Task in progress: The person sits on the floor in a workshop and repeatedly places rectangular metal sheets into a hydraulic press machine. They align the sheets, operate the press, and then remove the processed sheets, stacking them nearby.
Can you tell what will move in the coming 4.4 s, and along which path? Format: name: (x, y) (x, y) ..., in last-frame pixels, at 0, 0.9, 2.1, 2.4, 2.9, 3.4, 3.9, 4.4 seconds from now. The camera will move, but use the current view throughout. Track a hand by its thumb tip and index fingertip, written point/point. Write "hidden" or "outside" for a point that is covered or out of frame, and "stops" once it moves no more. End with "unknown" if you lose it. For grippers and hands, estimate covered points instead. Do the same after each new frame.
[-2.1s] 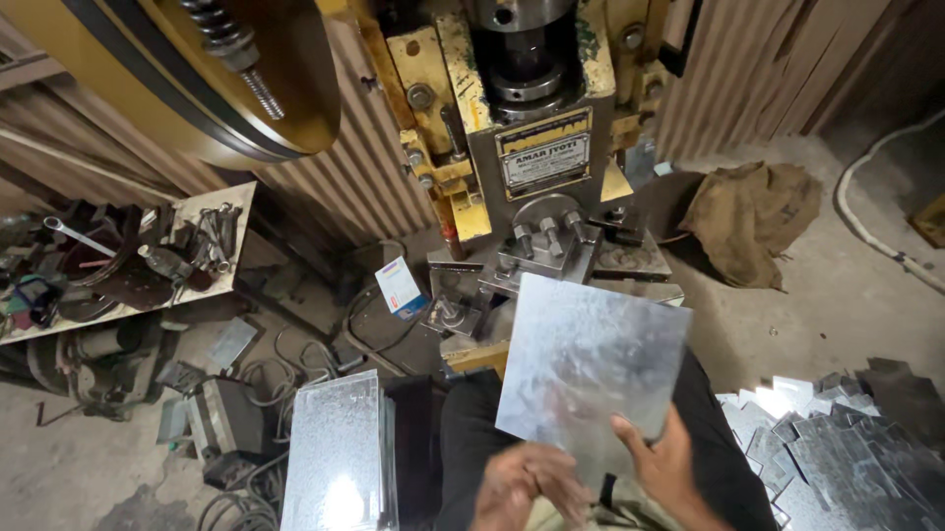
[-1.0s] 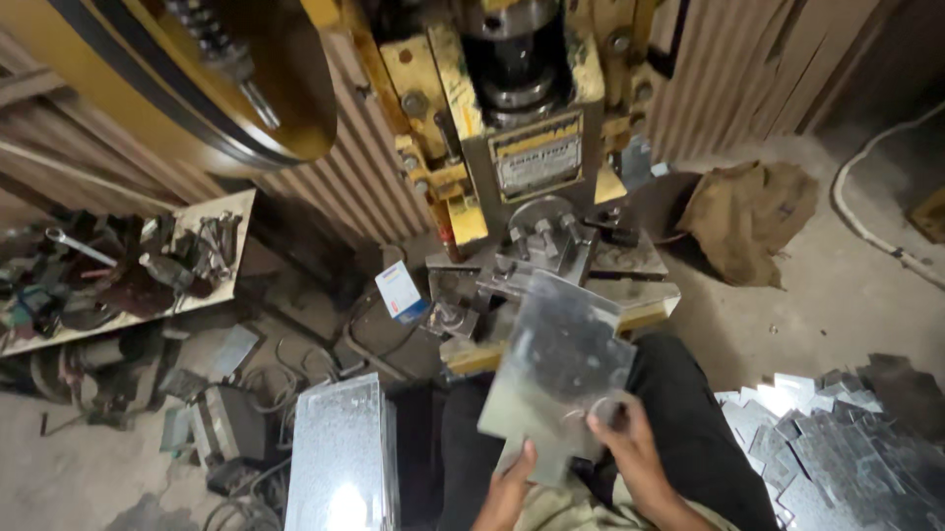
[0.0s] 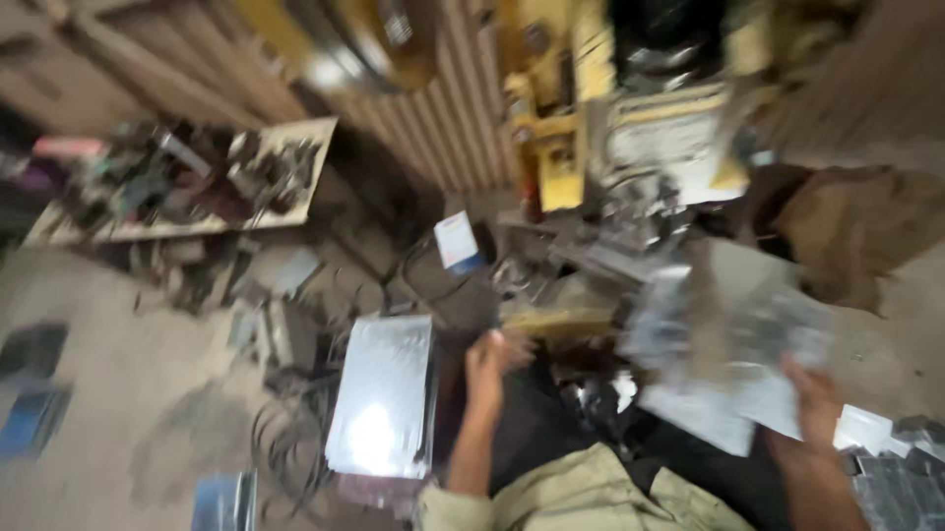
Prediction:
galvanized metal sheet: (381, 394) (509, 380) (640, 370) (616, 379) (626, 309) (652, 366) (658, 294) (625, 333)
left hand: (499, 339)/(517, 339) (466, 405)/(463, 382) (581, 422)/(621, 386) (590, 433)/(570, 401) (617, 343)/(596, 320) (567, 448)/(610, 418) (607, 372)/(646, 322) (578, 409)/(584, 383)
right hand: (788, 357)/(788, 368) (681, 421)/(678, 391) (698, 379)/(664, 369) (663, 408)/(661, 393) (727, 311)/(716, 297) (682, 405)/(709, 379) (684, 310)/(692, 293) (678, 381)/(666, 370)

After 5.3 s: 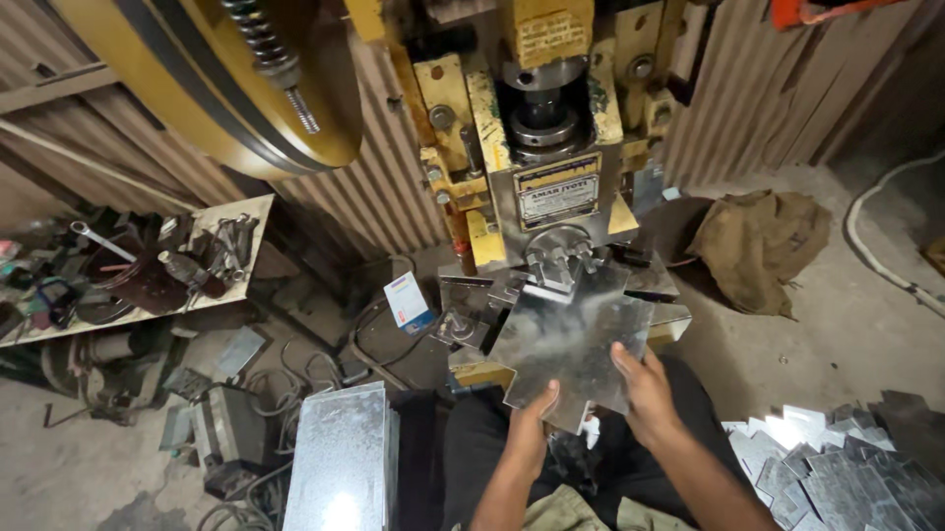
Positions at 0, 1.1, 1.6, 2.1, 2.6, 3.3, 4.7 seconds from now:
galvanized metal sheet: (338, 462) (331, 469) (592, 408) (570, 336) (557, 418) (562, 352) (584, 384)
left hand: (554, 382)/(563, 377) (408, 513)/(392, 486) (542, 396)/(519, 355) (541, 419)/(564, 370) (544, 471)/(537, 433) (566, 392)/(542, 369) (541, 457)/(558, 421)
right hand: (620, 348)/(612, 338) (554, 449)/(552, 428) (625, 455)/(630, 430) (601, 361)/(604, 347) (606, 438)/(598, 421) (648, 355)/(644, 339) (644, 390)/(610, 383)

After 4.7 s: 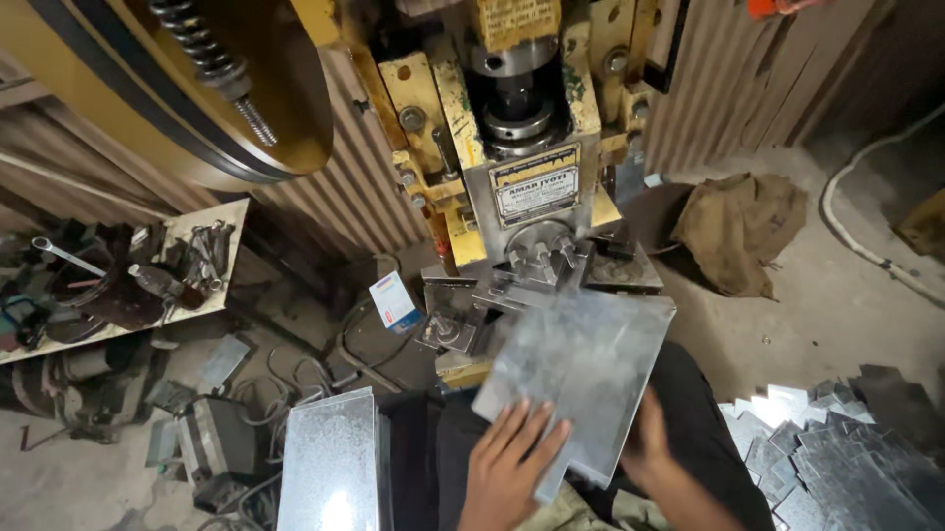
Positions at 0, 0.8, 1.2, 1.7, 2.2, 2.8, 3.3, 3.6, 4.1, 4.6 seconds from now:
galvanized metal sheet: (576, 383) (563, 347) (618, 369) (768, 461) stops
galvanized metal sheet: (329, 465) (329, 465) (329, 465) (315, 476) (390, 412) (551, 371) (546, 340) (552, 364) (552, 377) (533, 355)
left hand: (537, 457)/(552, 420) (543, 378)/(540, 365) (430, 415)/(457, 406) (375, 480)/(348, 449) (387, 472)/(375, 429) (491, 373)/(464, 332) (532, 404)/(555, 360) (534, 421)/(552, 386) (558, 443)/(542, 400) (546, 382)/(523, 363)
right hand: (638, 381)/(604, 375) (609, 338)/(605, 329) (690, 365)/(684, 351) (654, 437)/(655, 429) (580, 431)/(572, 427) (598, 406)/(602, 385) (596, 345)/(588, 336) (636, 359)/(598, 358) (610, 397)/(605, 378) (621, 346)/(636, 321)

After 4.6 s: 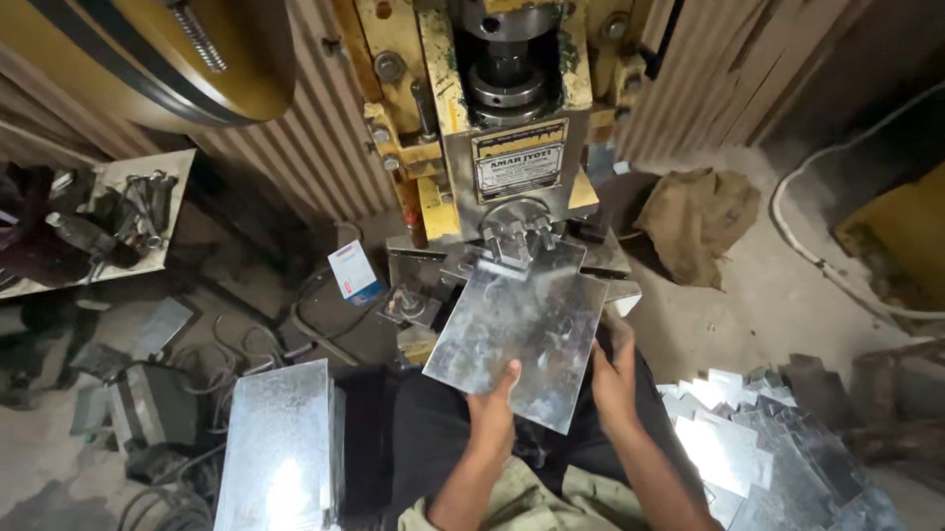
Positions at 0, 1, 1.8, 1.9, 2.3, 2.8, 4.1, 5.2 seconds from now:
galvanized metal sheet: (517, 333) (545, 305) (540, 363) (526, 332) (533, 319) (693, 357) (764, 460) (764, 460)
galvanized metal sheet: (276, 447) (276, 447) (276, 447) (276, 447) (276, 447) (281, 464) (556, 375) (508, 376)
left hand: (517, 360)/(494, 340) (509, 387)/(527, 335) (520, 420)/(508, 393) (513, 386)/(502, 367) (511, 356)/(500, 340) (350, 408)/(303, 404) (469, 374)/(445, 338) (491, 425)/(479, 402)
right hand: (594, 326)/(610, 302) (571, 305)/(568, 289) (581, 377)/(575, 359) (569, 340)/(564, 325) (569, 315)/(564, 298) (733, 378)/(730, 369) (582, 392)/(587, 364) (561, 391)/(556, 382)

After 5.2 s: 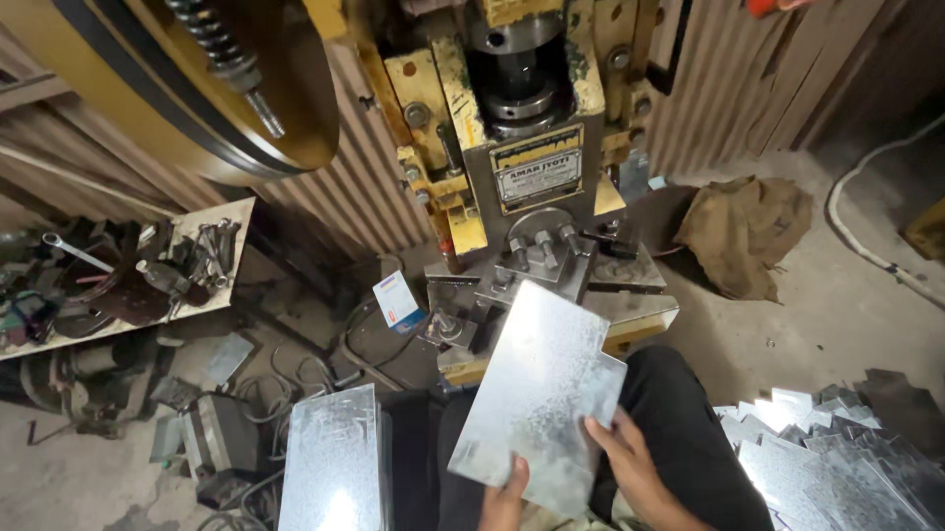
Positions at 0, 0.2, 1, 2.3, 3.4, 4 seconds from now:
galvanized metal sheet: (537, 395) (545, 388) (555, 422) (563, 325) (555, 334) (592, 353)
left hand: (525, 449)/(513, 426) (536, 439)/(520, 408) (517, 481)/(537, 424) (550, 386)/(559, 352) (533, 374)/(528, 359) (490, 403)/(522, 392)
right hand: (595, 415)/(591, 406) (596, 392)/(588, 380) (619, 408)/(631, 371) (593, 332)/(594, 319) (598, 338)/(591, 325) (646, 350)/(639, 353)

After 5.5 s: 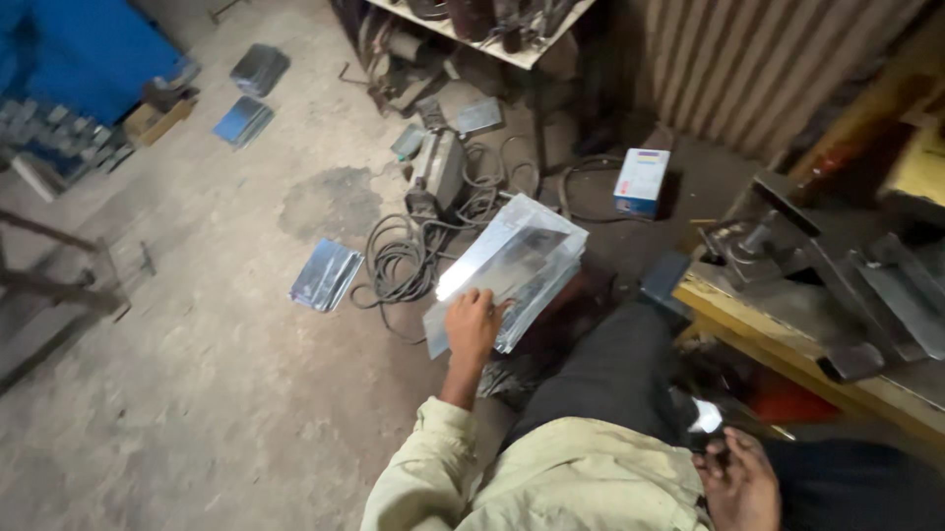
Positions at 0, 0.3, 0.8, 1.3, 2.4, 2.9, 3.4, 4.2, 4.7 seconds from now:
galvanized metal sheet: (495, 288) (477, 294) (800, 384) outside outside outside outside outside (900, 398)
left hand: (511, 304)/(489, 305) (508, 296)/(480, 300) (668, 330)/(634, 330) (921, 441)/outside (763, 432)/(758, 383) (843, 372)/(825, 336) (760, 435)/(809, 458) (845, 390)/(925, 395) (705, 410)/(706, 393)
right hand: (736, 438)/(731, 431) (724, 449)/(718, 444) (757, 459)/(785, 423) (938, 421)/outside (872, 454)/(878, 431) outside (866, 471)/(912, 470) outside (823, 462)/(841, 445)

